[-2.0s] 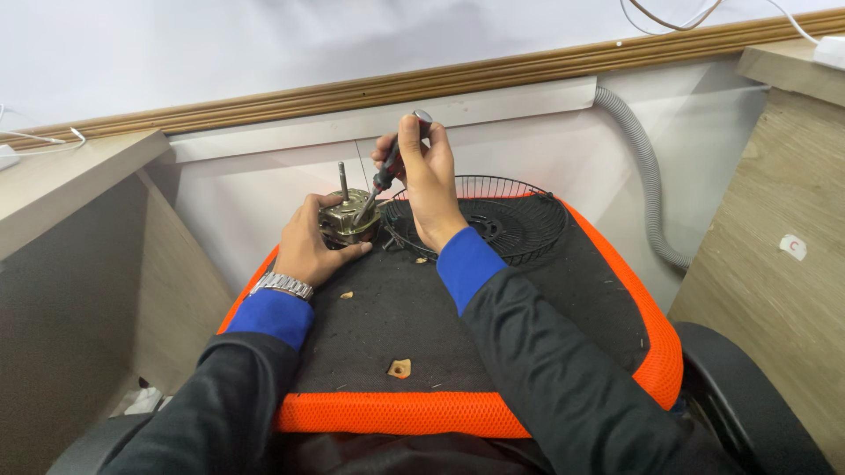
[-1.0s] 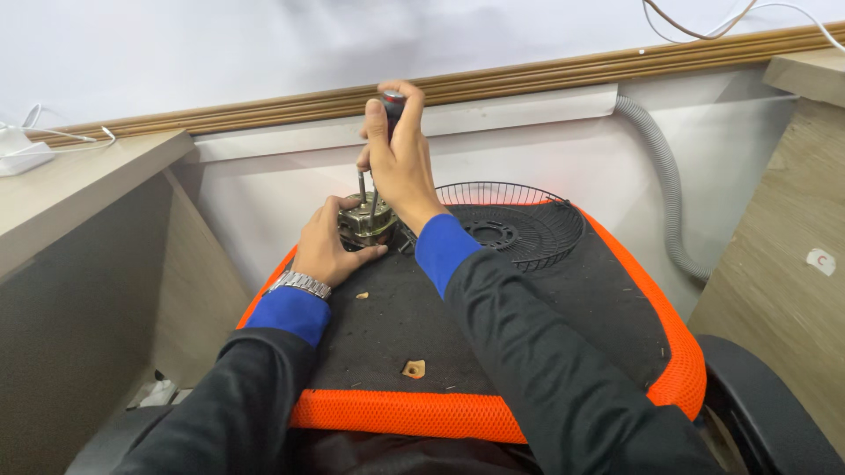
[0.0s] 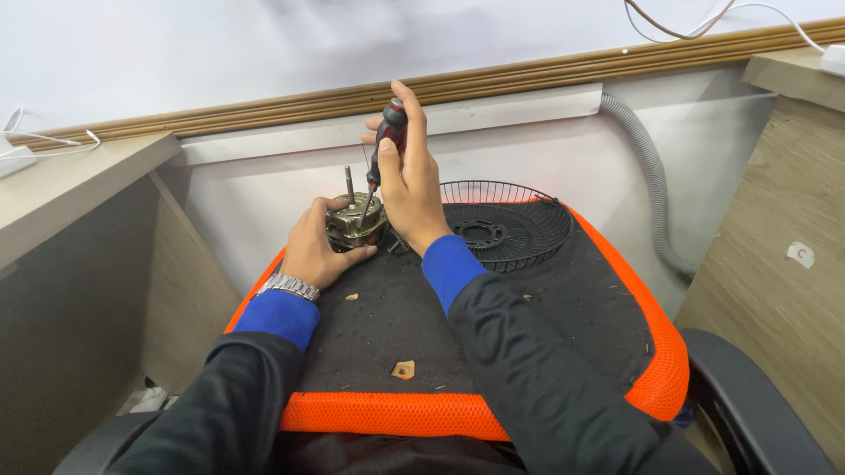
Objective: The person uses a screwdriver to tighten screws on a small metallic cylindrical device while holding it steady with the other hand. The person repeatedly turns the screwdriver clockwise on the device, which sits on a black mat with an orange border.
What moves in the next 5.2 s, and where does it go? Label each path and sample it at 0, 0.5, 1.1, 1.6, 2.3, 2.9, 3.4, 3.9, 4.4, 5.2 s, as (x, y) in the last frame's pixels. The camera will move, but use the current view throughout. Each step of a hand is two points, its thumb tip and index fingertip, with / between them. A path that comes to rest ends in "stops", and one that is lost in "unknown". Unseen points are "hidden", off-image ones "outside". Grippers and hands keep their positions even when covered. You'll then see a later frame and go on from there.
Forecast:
right hand: (383, 134)/(396, 85) (371, 146)/(394, 96) (391, 137)/(401, 83) (382, 143)/(401, 90) (381, 142)/(398, 86) (385, 134)/(398, 90) (363, 152)/(365, 89) (356, 151)/(373, 99) (371, 145)/(379, 94) (385, 147)/(402, 90)

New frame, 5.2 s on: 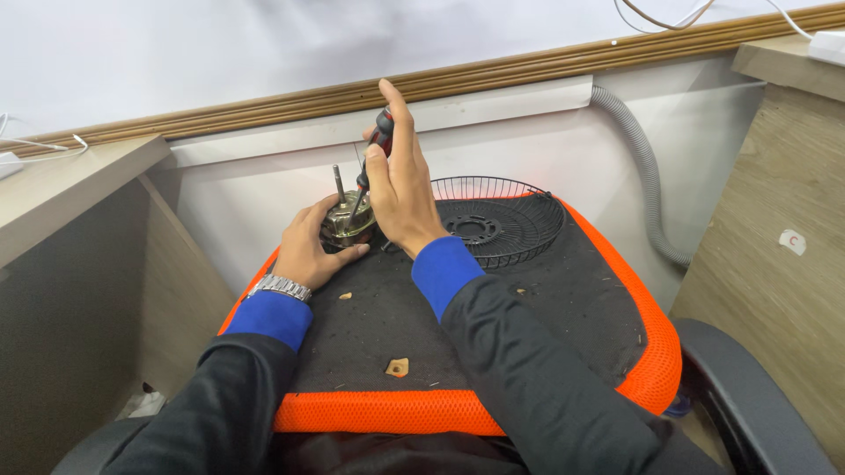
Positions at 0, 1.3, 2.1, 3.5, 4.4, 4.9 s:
right hand: (372, 145)/(387, 86) (363, 146)/(374, 85) (348, 159)/(360, 94) (375, 147)/(384, 83) (355, 153)/(374, 99) (364, 145)/(382, 93)

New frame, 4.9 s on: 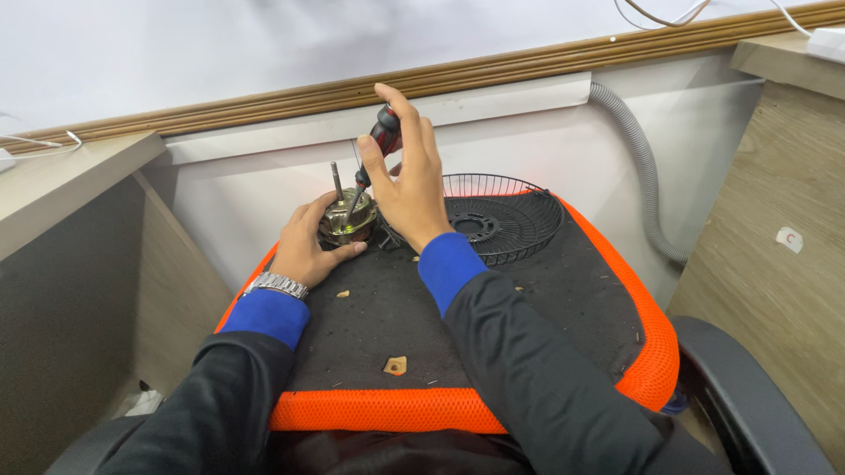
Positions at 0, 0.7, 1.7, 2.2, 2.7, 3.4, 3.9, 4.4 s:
right hand: (364, 140)/(382, 88) (349, 152)/(365, 95) (367, 142)/(383, 75) (356, 145)/(361, 85) (353, 153)/(369, 95) (357, 154)/(369, 89) (360, 151)/(378, 92) (375, 138)/(387, 75)

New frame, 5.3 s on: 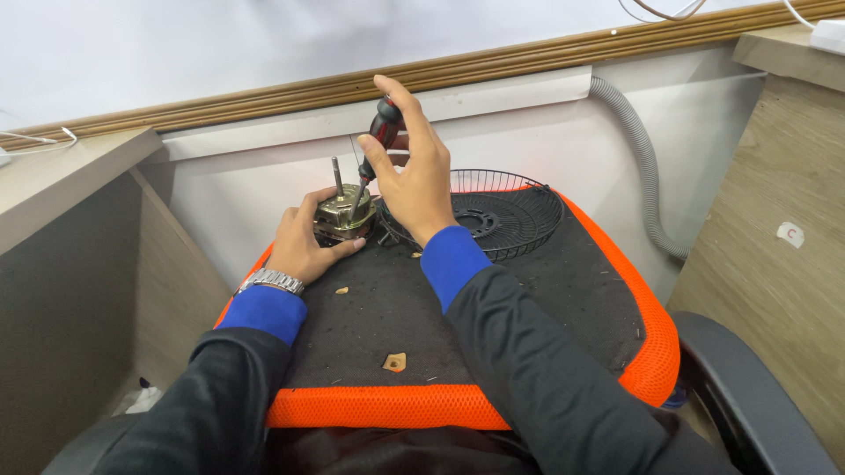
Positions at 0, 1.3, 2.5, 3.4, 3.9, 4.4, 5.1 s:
black and red screwdriver: (374, 153) (375, 153) (371, 153) (349, 147) (374, 148) (352, 151) (381, 157)
right hand: (363, 141)/(380, 83) (367, 134)/(385, 85) (359, 140)/(391, 91) (359, 92)/(331, 122) (393, 91)/(369, 101) (365, 93)/(330, 125) (405, 99)/(380, 112)

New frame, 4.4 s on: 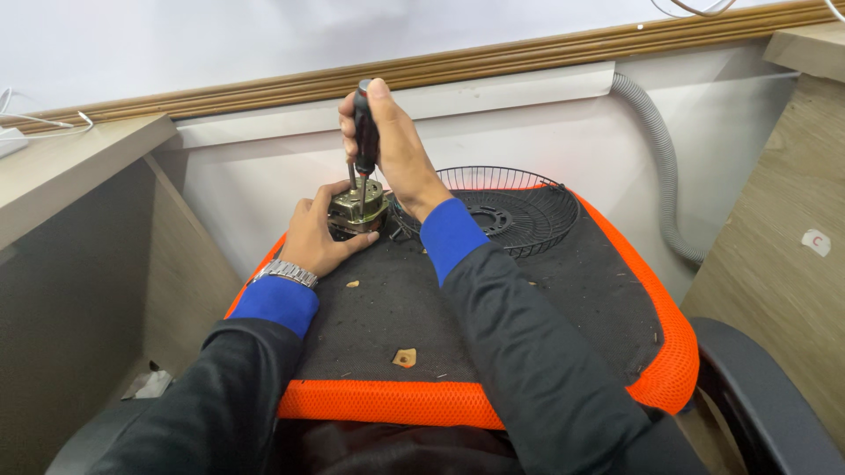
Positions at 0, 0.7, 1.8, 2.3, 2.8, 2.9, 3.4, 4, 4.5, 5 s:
black and red screwdriver: (366, 145) (394, 151) (388, 145) (386, 144) (391, 150) (394, 155) (393, 151) (392, 147) stops
right hand: (381, 86)/(344, 118) (421, 93)/(395, 106) (422, 95)/(383, 102) (422, 92)/(381, 103) (403, 95)/(394, 107) (402, 88)/(394, 106) (402, 87)/(391, 105) (436, 89)/(385, 98) (422, 90)/(380, 101) (415, 90)/(388, 105)

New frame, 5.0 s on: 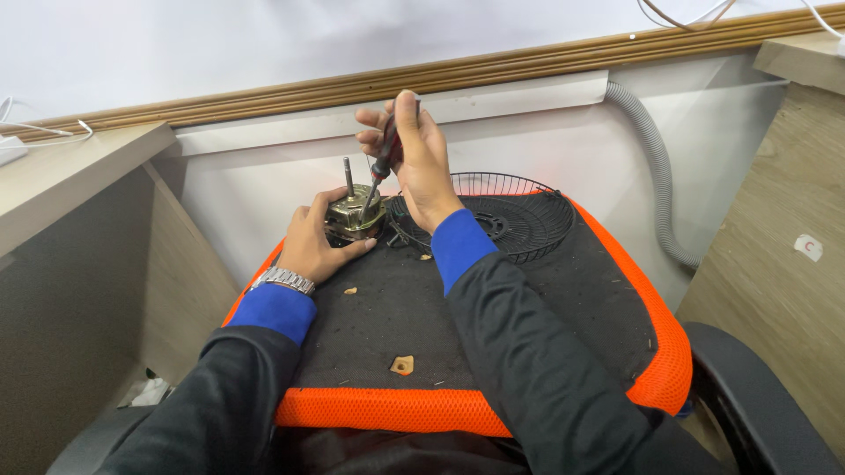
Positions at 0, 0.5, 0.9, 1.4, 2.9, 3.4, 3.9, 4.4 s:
right hand: (413, 97)/(386, 112) (405, 98)/(386, 114) (412, 97)/(387, 112) (404, 92)/(390, 111) (431, 95)/(380, 103) (418, 99)/(380, 111) (400, 102)/(388, 111) (401, 101)/(391, 108)

